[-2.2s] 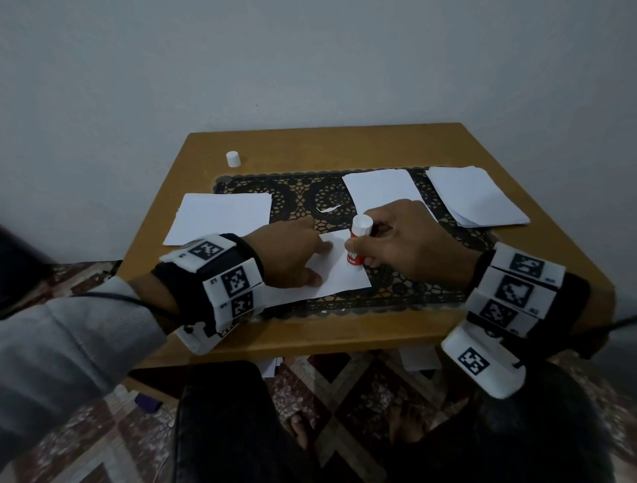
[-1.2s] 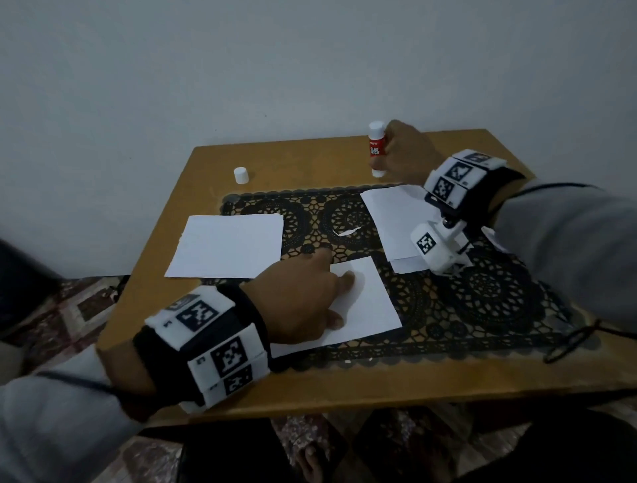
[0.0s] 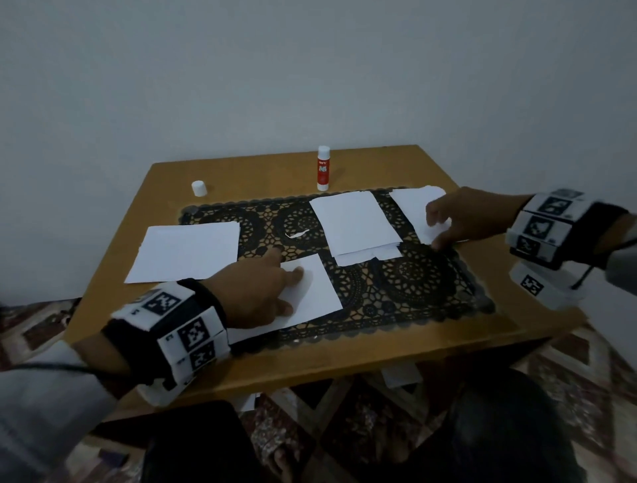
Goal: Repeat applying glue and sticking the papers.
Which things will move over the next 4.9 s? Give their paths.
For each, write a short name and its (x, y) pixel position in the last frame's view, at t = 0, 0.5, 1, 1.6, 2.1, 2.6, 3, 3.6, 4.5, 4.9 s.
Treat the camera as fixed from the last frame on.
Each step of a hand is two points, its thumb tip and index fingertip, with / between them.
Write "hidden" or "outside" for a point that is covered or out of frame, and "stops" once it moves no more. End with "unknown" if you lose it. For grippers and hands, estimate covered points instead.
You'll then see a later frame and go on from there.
white paper sheet: (293, 297) (295, 300) (275, 325) (275, 325) (275, 325) (275, 325) hidden hidden hidden hidden
white paper sheet: (426, 209) (432, 213) (422, 181) (294, 262) (280, 281) (282, 290) (281, 293) (281, 295) (271, 297) (283, 289)
left hand: (293, 307)/(306, 264) (294, 306)/(307, 265) (286, 276)/(292, 260) (243, 262)/(242, 253) (234, 281)/(232, 273) (236, 294)/(242, 275) (239, 298)/(244, 276) (240, 302)/(244, 276) (265, 328)/(259, 279) (243, 312)/(244, 258)
right hand: (429, 248)/(432, 227) (445, 225)/(448, 228) (451, 181)/(454, 177) (323, 217)/(328, 207) (321, 270)/(325, 270) (320, 276)/(335, 280) (321, 279)/(337, 282) (317, 284)/(335, 281) (274, 339)/(275, 272) (263, 379)/(251, 311)

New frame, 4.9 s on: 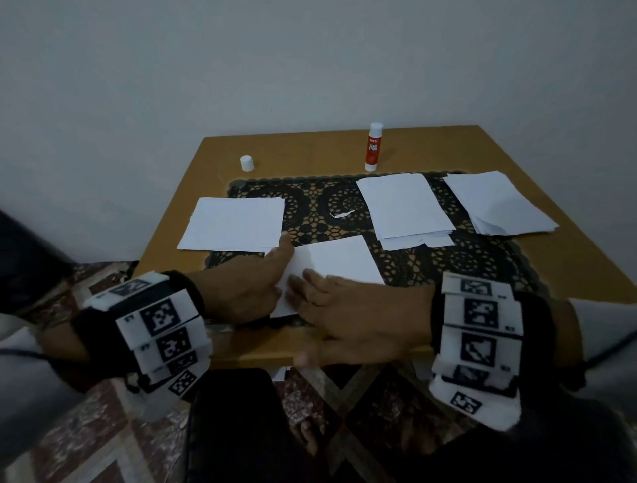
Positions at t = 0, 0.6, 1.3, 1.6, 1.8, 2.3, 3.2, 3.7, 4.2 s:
white paper sheet: (328, 267) (325, 273) (318, 264) (326, 275) (324, 277) (303, 270) (234, 221) (239, 220) (247, 220)
left hand: (286, 287)/(289, 233) (338, 341)/(314, 274) (352, 323)/(335, 266) (317, 284)/(310, 249) (311, 289)/(304, 241) (271, 234)/(277, 235) (210, 213)/(195, 200) (215, 251)/(218, 210) (227, 245)/(230, 210)
right hand: (303, 354)/(293, 286) (354, 301)/(345, 253) (351, 303)/(341, 250) (348, 282)/(341, 252) (340, 277)/(334, 241) (340, 246)/(349, 237) (271, 204)/(281, 203) (274, 249)/(276, 219) (306, 215)/(313, 210)

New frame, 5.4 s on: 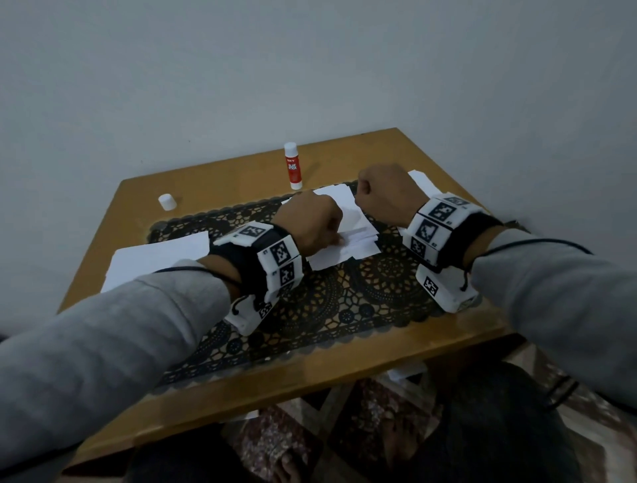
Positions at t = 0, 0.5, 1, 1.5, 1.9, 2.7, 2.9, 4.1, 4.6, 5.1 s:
red and white glue stick: (294, 166) (294, 166) (294, 166) (294, 166) (293, 163) (212, 274) (193, 272) (271, 243) (282, 220) (283, 253)
white paper sheet: (340, 217) (329, 212) (266, 291) (256, 301) (254, 300) (247, 307) (248, 308) (254, 301) (260, 299) (262, 299)
left hand: (343, 237)/(328, 236) (307, 224)/(314, 225) (194, 306)/(212, 309) (182, 311)/(234, 304) (195, 314)/(236, 304) (220, 370)/(230, 312) (227, 366)/(231, 309) (235, 333)/(243, 310) (250, 314)/(277, 263) (249, 314)/(277, 264)
right hand: (363, 194)/(367, 199) (361, 197)/(366, 202) (362, 204)/(366, 208) (307, 179)/(315, 168) (282, 171)/(293, 174) (207, 276)/(220, 269) (186, 278)/(203, 268) (256, 246)/(274, 240) (266, 218)/(290, 216) (265, 253)/(285, 249)

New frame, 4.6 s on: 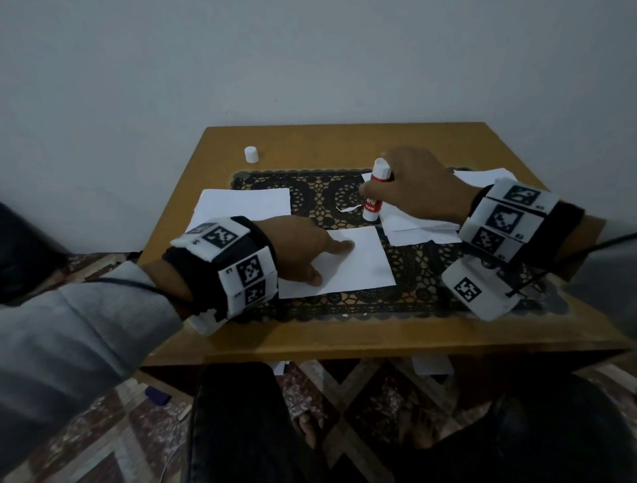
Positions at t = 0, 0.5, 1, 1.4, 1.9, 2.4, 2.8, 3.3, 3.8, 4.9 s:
red and white glue stick: (376, 189) (371, 221) (383, 246) (421, 208) (408, 211) (354, 214) (350, 245) (364, 279) (415, 232) (379, 218)
white paper sheet: (334, 262) (335, 262) (338, 264) (331, 264) (315, 259) (316, 272) (316, 274) (314, 272) (314, 272) (329, 269)
left hand: (327, 272)/(358, 230) (325, 273)/(358, 232) (343, 268)/(356, 242) (341, 270)/(336, 226) (322, 244)/(325, 217) (322, 282)/(332, 231) (321, 283)/(336, 242) (321, 280)/(340, 227) (322, 271)/(328, 228) (303, 278)/(288, 242)
right hand: (362, 184)/(387, 186) (354, 217)/(373, 218) (361, 245)/(380, 243) (399, 202)/(428, 206) (389, 208)/(410, 210) (340, 211)/(361, 210) (333, 244)/(351, 244) (342, 271)/(363, 273) (393, 224)/(411, 230) (361, 214)/(385, 220)

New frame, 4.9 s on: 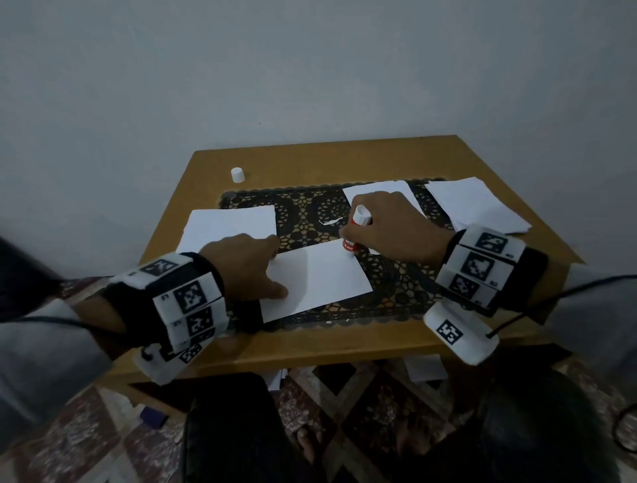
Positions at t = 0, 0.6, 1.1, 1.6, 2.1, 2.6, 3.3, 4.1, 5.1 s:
red and white glue stick: (356, 229) (343, 233) (379, 245) (416, 144) (407, 156) (401, 156) stops
white paper sheet: (314, 279) (314, 282) (315, 280) (318, 274) (321, 271) (323, 273) (328, 282) (317, 293) (317, 293)
white paper sheet: (476, 205) (476, 205) (476, 205) (476, 205) (476, 205) (476, 205) (498, 207) (485, 171) (304, 274)
left hand: (288, 289)/(273, 256) (323, 278)/(339, 252) (323, 276)/(338, 252) (324, 280)/(336, 257) (324, 279)/(337, 260) (323, 281)/(336, 261) (321, 279)/(338, 258) (312, 237)/(321, 217) (265, 267)/(245, 283)
right hand: (340, 226)/(362, 230) (332, 232)/(353, 232) (359, 242)/(377, 245) (414, 156)/(415, 156) (402, 169)/(413, 163) (404, 167)/(427, 147) (477, 232)/(474, 223) (452, 171)/(465, 163) (345, 253)/(358, 256)

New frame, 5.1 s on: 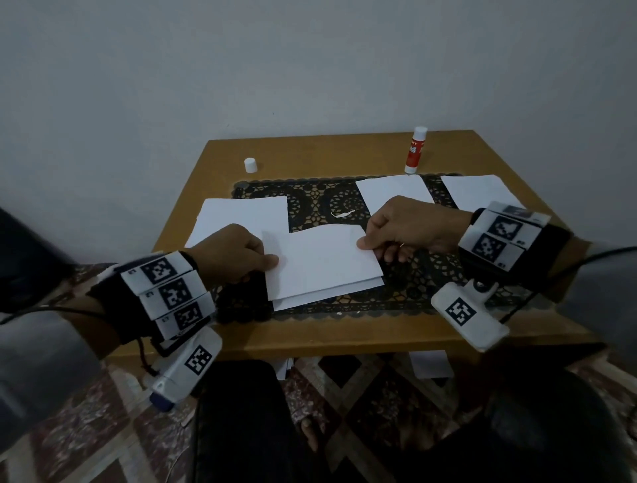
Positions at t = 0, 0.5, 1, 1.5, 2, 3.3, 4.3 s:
white paper sheet: (320, 262) (323, 268) (323, 270) (322, 270) (316, 268) (333, 262) (325, 267)
left hand: (277, 257)/(257, 272) (283, 269)/(260, 276) (283, 271)/(262, 279) (286, 274)/(265, 246) (299, 293)/(302, 260) (334, 288)/(326, 245) (313, 304)/(300, 257)
right hand: (358, 246)/(371, 249) (358, 251)/(372, 253) (357, 254)/(371, 254) (355, 259)/(375, 248) (312, 296)/(319, 241) (347, 283)/(337, 232) (346, 281)/(335, 233)

